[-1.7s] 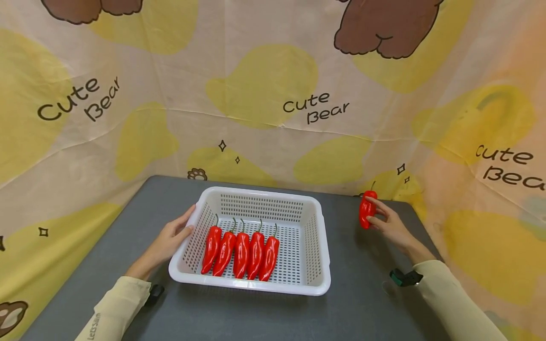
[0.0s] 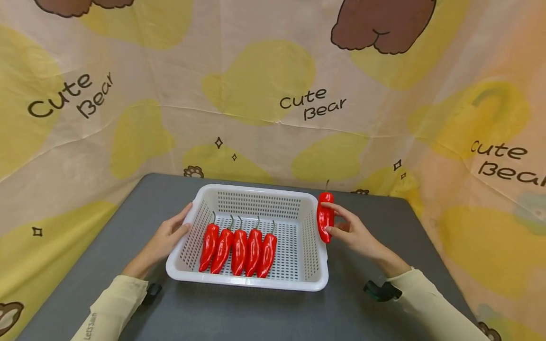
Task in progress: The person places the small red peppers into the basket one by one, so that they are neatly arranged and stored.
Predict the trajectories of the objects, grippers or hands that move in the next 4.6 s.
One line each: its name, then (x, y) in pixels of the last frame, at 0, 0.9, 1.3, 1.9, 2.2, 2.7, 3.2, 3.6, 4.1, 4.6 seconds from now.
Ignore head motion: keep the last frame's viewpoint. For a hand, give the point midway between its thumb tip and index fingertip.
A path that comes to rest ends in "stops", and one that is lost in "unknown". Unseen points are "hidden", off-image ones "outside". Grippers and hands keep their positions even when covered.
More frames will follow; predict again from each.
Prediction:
small red pepper: (325, 216) (294, 233) (285, 236) (284, 244) (283, 248) (282, 255) (283, 254) (284, 255) (287, 255) (290, 256)
right hand: (321, 217) (288, 233) (277, 238) (274, 245) (271, 249) (270, 256) (272, 250) (272, 249) (273, 246) (276, 236)

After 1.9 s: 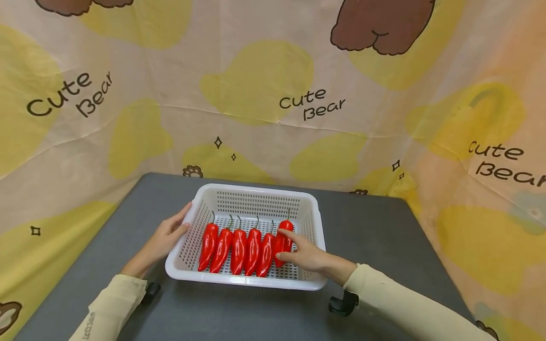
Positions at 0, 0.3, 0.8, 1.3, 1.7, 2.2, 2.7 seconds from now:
small red pepper: (283, 243) (282, 248) (281, 254) (283, 254) (283, 255) (286, 255) (290, 255)
right hand: (273, 245) (271, 249) (269, 255) (271, 250) (271, 249) (272, 246) (276, 235)

